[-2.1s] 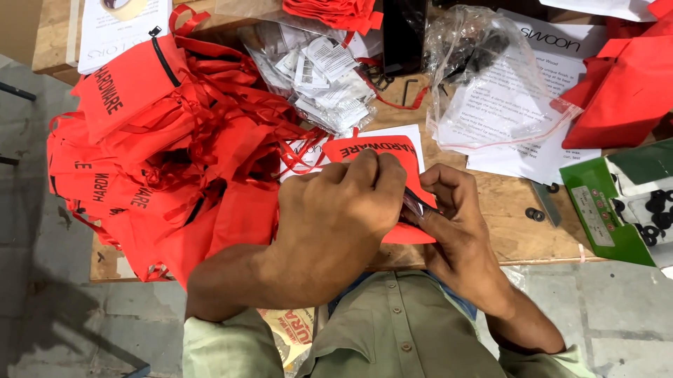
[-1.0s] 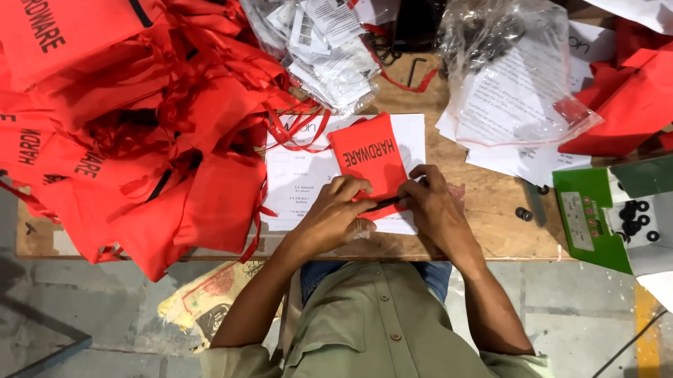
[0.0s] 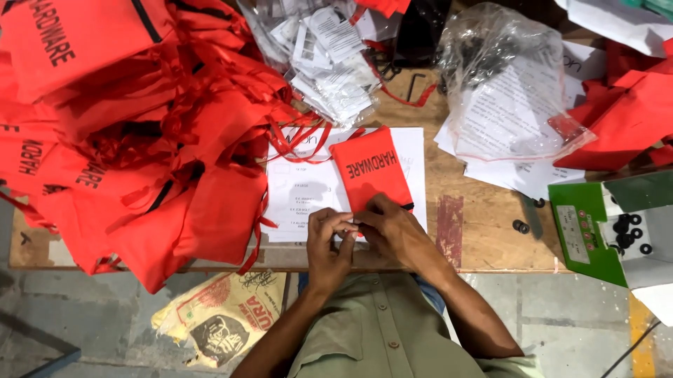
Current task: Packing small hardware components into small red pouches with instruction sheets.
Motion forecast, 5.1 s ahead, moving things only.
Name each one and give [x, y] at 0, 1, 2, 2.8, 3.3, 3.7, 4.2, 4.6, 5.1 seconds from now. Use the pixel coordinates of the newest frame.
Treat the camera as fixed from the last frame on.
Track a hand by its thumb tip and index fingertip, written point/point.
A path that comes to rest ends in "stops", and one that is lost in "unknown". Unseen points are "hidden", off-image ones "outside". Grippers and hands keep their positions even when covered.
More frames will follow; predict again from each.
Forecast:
red HARDWARE zip pouch: [372, 176] [372, 183] [395, 164] [399, 187] outside outside outside hidden hidden
left hand: [355, 233]/[351, 214] [352, 232]/[347, 216] [388, 215]/[376, 188] [391, 226]/[390, 212] [431, 258]/[432, 216] [418, 264]/[425, 229] [403, 258]/[409, 231] [345, 220]/[342, 202] [344, 231]/[341, 202]
right hand: [366, 234]/[354, 216] [415, 206]/[421, 204] [412, 208]/[407, 203] [418, 216]/[412, 201] outside outside outside unknown

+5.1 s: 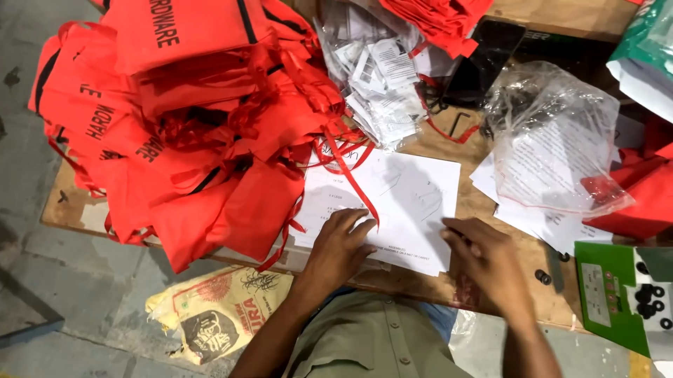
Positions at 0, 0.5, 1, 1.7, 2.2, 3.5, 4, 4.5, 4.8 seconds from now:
red HARDWARE zip pouch: hidden hidden hidden outside [360, 196] [298, 241] [280, 282] [316, 231] [311, 232]
left hand: [371, 250]/[374, 221] [302, 251]/[308, 247] [263, 272]/[271, 271] [361, 248]/[367, 236] [359, 218]/[312, 178] [305, 215]/[304, 205] [278, 240]/[288, 217] [314, 235]/[318, 221] [314, 242]/[314, 224]
right hand: [448, 239]/[446, 223] [410, 221]/[411, 212] [414, 204]/[412, 190] outside [400, 179]/[388, 167] unknown

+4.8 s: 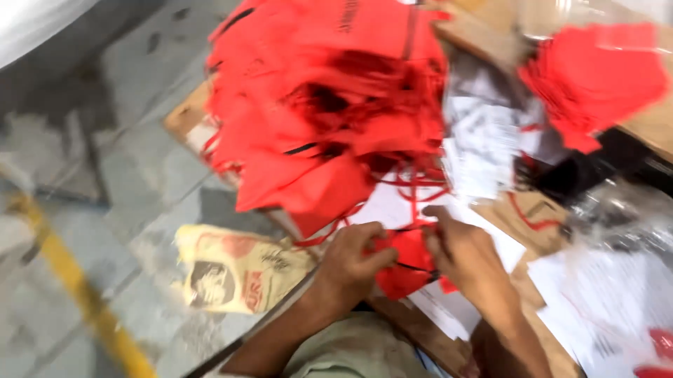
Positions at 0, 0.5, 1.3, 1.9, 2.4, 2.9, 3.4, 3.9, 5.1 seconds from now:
red HARDWARE zip pouch: [408, 260] [435, 263] [425, 262] [419, 266] [426, 271] [414, 265] [414, 265] [414, 265] [460, 277]
clear packets with barcode labels: hidden hidden hidden hidden [509, 134] [427, 226] [464, 248] [462, 262] [495, 319]
left hand: [381, 268]/[394, 254] [430, 255]/[439, 250] [423, 255]/[438, 250] [431, 258]/[438, 253] [433, 261]/[440, 254] [421, 232]/[432, 221] [434, 237]/[449, 233] [447, 251]/[431, 201] [460, 297]/[473, 293]
right hand: [435, 229]/[437, 208] [484, 172]/[510, 157] [520, 135]/[509, 93] [490, 151]/[507, 146] [504, 143]/[512, 134] [448, 273]/[449, 256] [482, 266]/[485, 248] [457, 286]/[470, 269] [492, 329]/[495, 318]

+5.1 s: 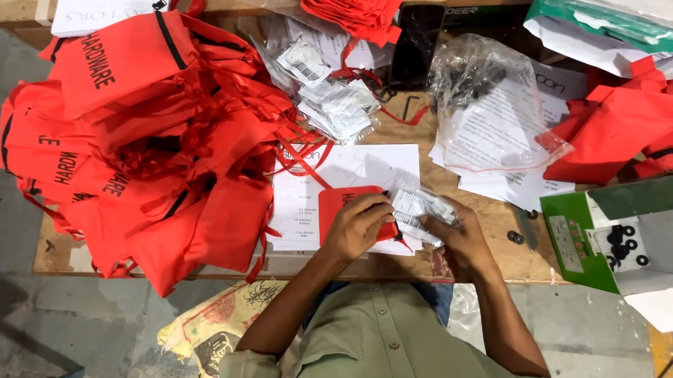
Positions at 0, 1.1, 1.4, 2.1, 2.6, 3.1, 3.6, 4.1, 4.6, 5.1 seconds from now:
red HARDWARE zip pouch: [355, 215] [350, 194] [359, 189] [385, 203] [364, 216] [355, 215] [355, 217] [364, 223] [378, 225] [379, 226]
clear packets with barcode labels: [423, 212] [405, 223] [418, 207] hidden hidden hidden hidden hidden hidden hidden
black Allen key: [407, 106] [407, 106] [407, 106] [407, 106] [407, 106] [407, 106] [408, 112] [394, 225] [390, 222] hidden
left hand: [385, 220]/[390, 209] [386, 214]/[384, 201] [391, 223]/[394, 205] [419, 222]/[421, 211] [395, 221]/[400, 206] [391, 215]/[390, 205] [385, 215]/[385, 198] [382, 225]/[376, 207] [387, 222]/[384, 205] [392, 220]/[387, 205]
right hand: [425, 221]/[423, 211] [403, 231]/[398, 200] [407, 206]/[402, 209] [414, 219]/[408, 213] [393, 227]/[394, 226] [405, 126]/[404, 121] [405, 123]/[413, 127] [407, 229]/[403, 232] [396, 225]/[391, 221] [482, 141]/[484, 126]

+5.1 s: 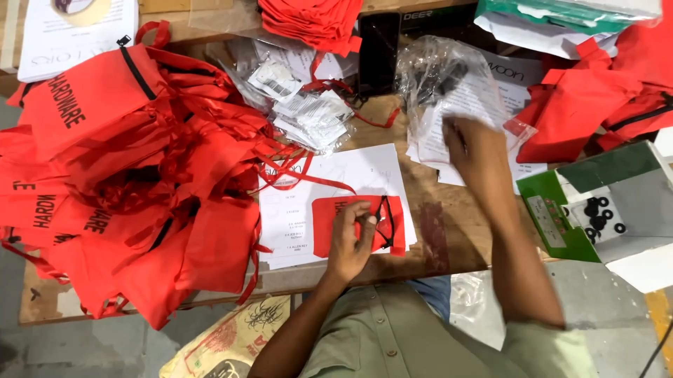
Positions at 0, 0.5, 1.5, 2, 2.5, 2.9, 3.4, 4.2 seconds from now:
red HARDWARE zip pouch: [357, 225] [355, 223] [356, 223] [347, 237] stops
handful of black bolts: hidden hidden [460, 97] [413, 219] [401, 221] [401, 226] [399, 227] [373, 247]
left hand: [371, 218]/[365, 204] [377, 223]/[380, 213] [373, 223]/[373, 211] [367, 213]/[396, 198] [364, 217]/[395, 201] [358, 220]/[392, 204] [356, 221]/[390, 206] [345, 219]/[382, 198]
right hand: [447, 132]/[447, 118] [422, 76]/[415, 51] [448, 105]/[447, 102] [417, 222]/[409, 205] [413, 216]/[406, 203] [431, 219]/[410, 208] [455, 205]/[410, 206] [414, 249]/[376, 223]

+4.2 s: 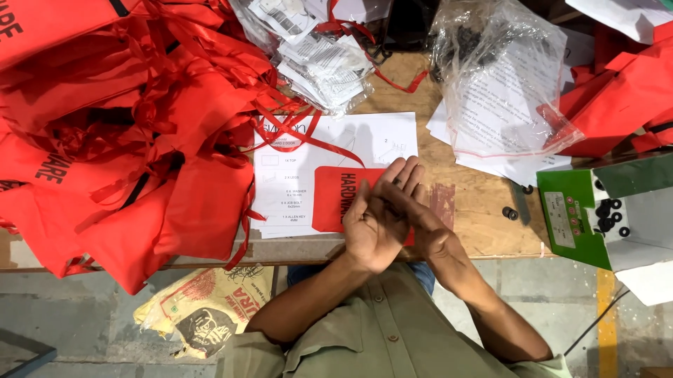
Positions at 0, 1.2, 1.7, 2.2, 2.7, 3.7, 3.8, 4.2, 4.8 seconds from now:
handful of black bolts: [387, 213] [383, 202] [389, 201] [388, 204] [388, 210] [433, 230] [437, 220] [437, 227] [410, 223]
left hand: [359, 180]/[402, 160] [358, 181]/[395, 161] [359, 175]/[403, 157] [354, 175]/[400, 153] [357, 176]/[403, 157] [437, 208]/[446, 189] [412, 193]/[409, 173] [389, 203]/[386, 196] [392, 212]/[392, 202]
right hand: [447, 226]/[396, 188] [473, 30]/[473, 20] [421, 232]/[409, 199] [408, 234]/[387, 196] [395, 232]/[389, 200] [450, 207]/[429, 193] [465, 201]/[439, 188] [454, 208]/[432, 200] [423, 200]/[402, 205]

